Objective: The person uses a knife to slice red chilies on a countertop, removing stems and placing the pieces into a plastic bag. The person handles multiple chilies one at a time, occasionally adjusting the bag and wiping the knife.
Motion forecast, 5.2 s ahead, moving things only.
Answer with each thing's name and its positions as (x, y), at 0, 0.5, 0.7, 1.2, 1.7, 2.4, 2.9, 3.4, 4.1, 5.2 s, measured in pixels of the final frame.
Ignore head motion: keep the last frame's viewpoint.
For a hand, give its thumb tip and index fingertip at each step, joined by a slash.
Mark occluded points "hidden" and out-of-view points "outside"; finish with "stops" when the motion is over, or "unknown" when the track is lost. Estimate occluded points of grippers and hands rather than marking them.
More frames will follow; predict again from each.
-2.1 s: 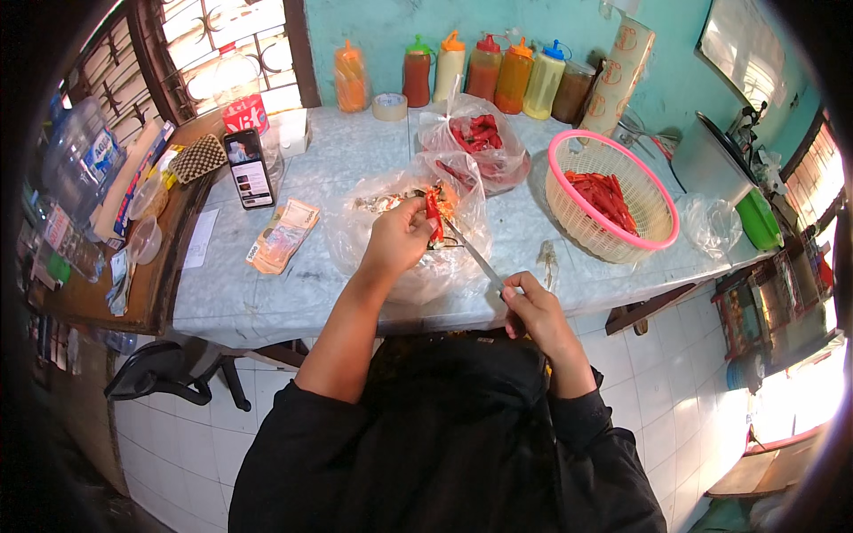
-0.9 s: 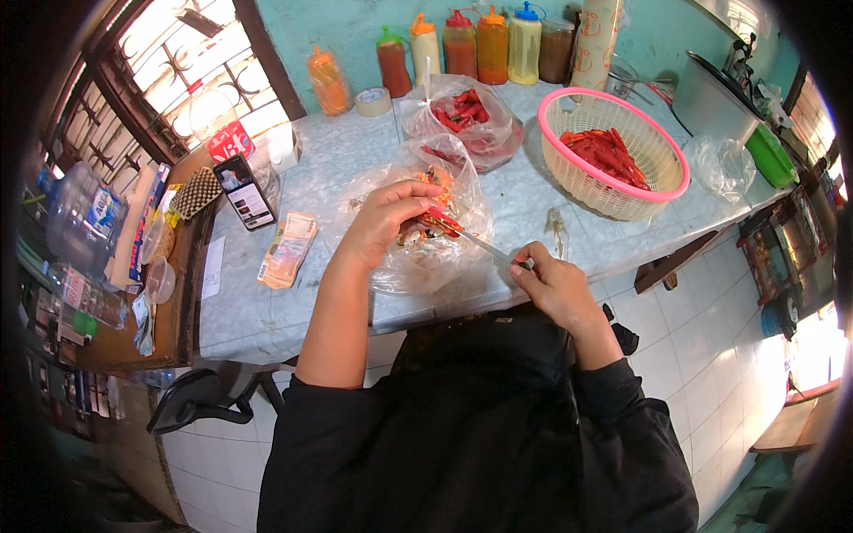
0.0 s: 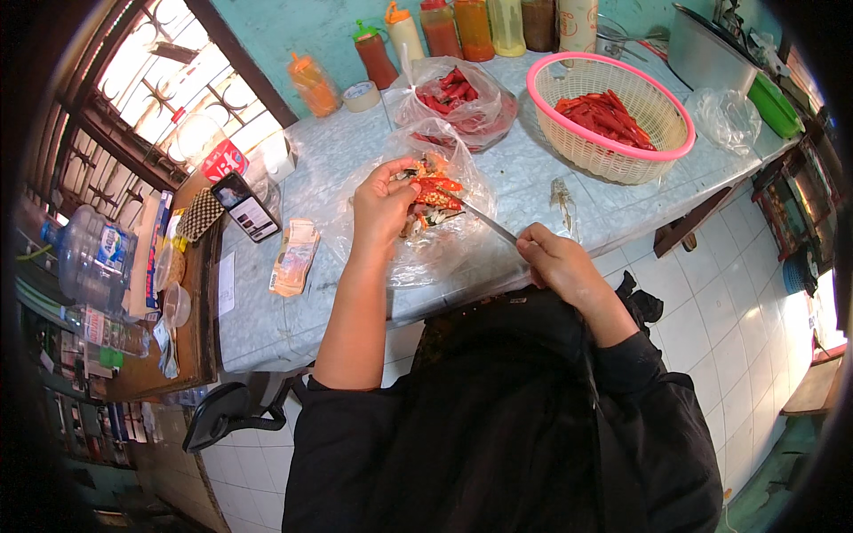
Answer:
kitchen knife with orange and black handle: (503, 231) (503, 224) (501, 227) (480, 260) (486, 246) (485, 267) (484, 264) (487, 259) hidden (485, 263)
split red chili: (435, 191) (424, 184) (417, 177) (376, 220) (409, 210) (418, 224) stops
left hand: (418, 187)/(413, 162) (405, 183)/(403, 165) (394, 177)/(395, 163) (361, 228)/(360, 215) (397, 221)/(380, 203) (405, 235)/(390, 215) stops
right hand: (520, 244)/(525, 250) (524, 237)/(525, 249) (523, 242)/(526, 249) (508, 271)/(516, 274) (511, 255)/(519, 258) (511, 268)/(519, 275) (510, 264)/(522, 271) (514, 259)/(524, 267) unknown

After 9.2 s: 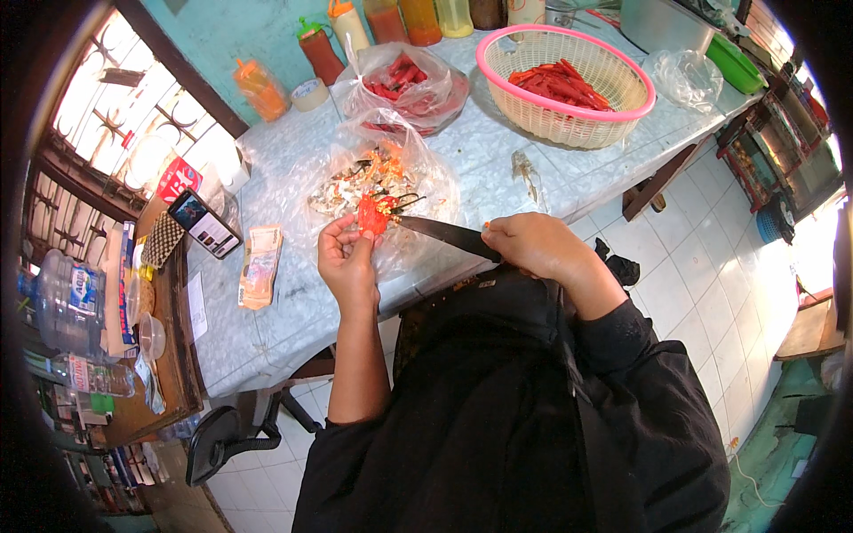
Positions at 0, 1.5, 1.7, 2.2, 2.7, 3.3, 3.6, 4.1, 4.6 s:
kitchen knife with orange and black handle: (462, 237) (462, 220) (464, 221) (472, 209) (464, 215) (448, 230) (458, 213) (454, 222) (449, 157)
right hand: (487, 238)/(495, 245) (486, 214)/(495, 224) (482, 215)/(497, 221) (491, 203)/(512, 218) (481, 209)/(500, 220) (471, 226)/(492, 236) (481, 209)/(499, 220) (473, 217)/(490, 228) (485, 177)/(474, 155)

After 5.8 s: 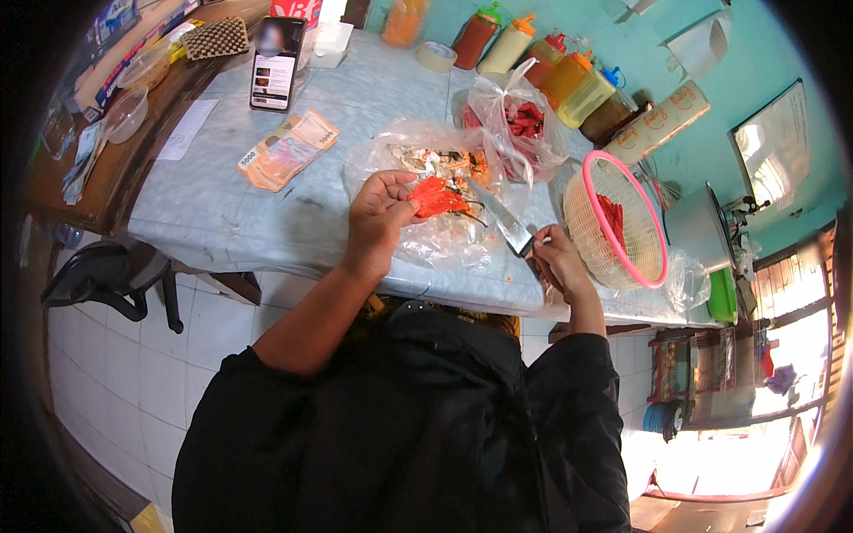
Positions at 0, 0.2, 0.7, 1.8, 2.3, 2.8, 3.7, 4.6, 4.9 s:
kitchen knife with orange and black handle: (514, 233) (528, 251) (580, 308) (557, 325) (533, 332) (509, 289) (563, 239) stops
yellow cloth: hidden hidden hidden hidden hidden hidden hidden (693, 253) (743, 277)
left hand: (413, 202)/(412, 177) (414, 203)/(414, 178) (416, 208)/(415, 183) (264, 327)/(263, 317) (245, 390)/(243, 386) (247, 381)/(245, 376) (290, 343)/(289, 335) (359, 354)/(352, 349) (370, 361)/(360, 348)
right hand: (534, 242)/(536, 241) (549, 259)/(551, 263) (598, 324)/(597, 328) (578, 346)/(580, 337) (553, 349)/(555, 343) (541, 311)/(530, 298) (677, 305)/(676, 299) (735, 274)/(723, 254) (788, 327)/(785, 287)

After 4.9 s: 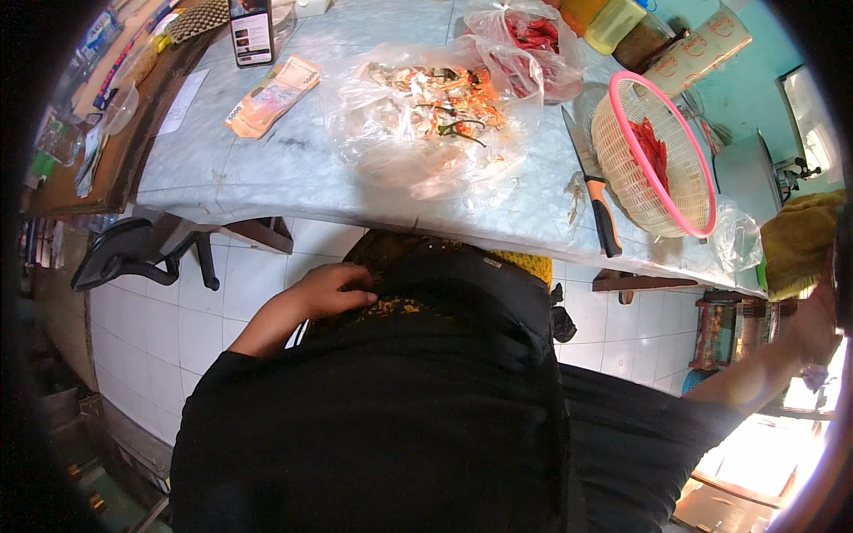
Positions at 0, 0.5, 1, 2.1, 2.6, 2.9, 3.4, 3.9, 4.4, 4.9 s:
kitchen knife with orange and black handle: (589, 165) (589, 165) (589, 165) (589, 165) (589, 165) (589, 165) (589, 165) (589, 165) (593, 170) (580, 182)
yellow cloth: (800, 243) (461, 287) (595, 274) (406, 148) (350, 124) (429, 197) (529, 237) (749, 260) (711, 234) (711, 234)
clear plastic bag of scraps: (435, 117) (435, 117) (435, 117) (473, 91) (454, 92) (442, 99) (442, 99) (442, 99) (442, 99) (448, 121)
left hand: (370, 301)/(364, 288) (375, 325)/(379, 301) (355, 293)/(358, 274) (464, 111)/(451, 100) (420, 142)/(406, 105) (305, 157)/(292, 110) (289, 329)/(284, 332) (301, 302)/(297, 306) (289, 225)/(286, 227) (393, 213)/(400, 170)

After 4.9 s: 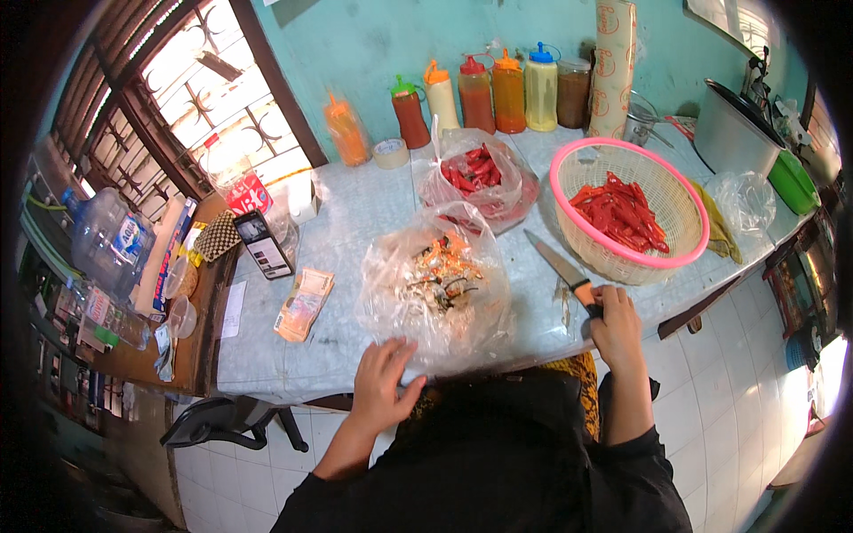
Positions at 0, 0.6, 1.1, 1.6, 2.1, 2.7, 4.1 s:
kitchen knife with orange and black handle: (570, 276) (579, 271) (589, 275) (599, 265) (603, 252) (596, 260) (586, 271)
clear plastic bag of red chilies: (477, 180) (477, 180) (477, 185) (485, 187) (484, 186) (487, 184) (503, 184)
left hand: (418, 376)/(411, 343) (427, 167)/(432, 164) (431, 186)/(436, 153) (459, 164)/(449, 171) (452, 186)/(446, 179) (481, 185)/(477, 169) (511, 172)/(495, 169)
right hand: (602, 321)/(601, 294) (581, 320)/(582, 305) (583, 324)/(583, 312) (587, 322)/(588, 308) (595, 305)/(593, 288) (588, 309)/(587, 297) (578, 322)/(579, 308)

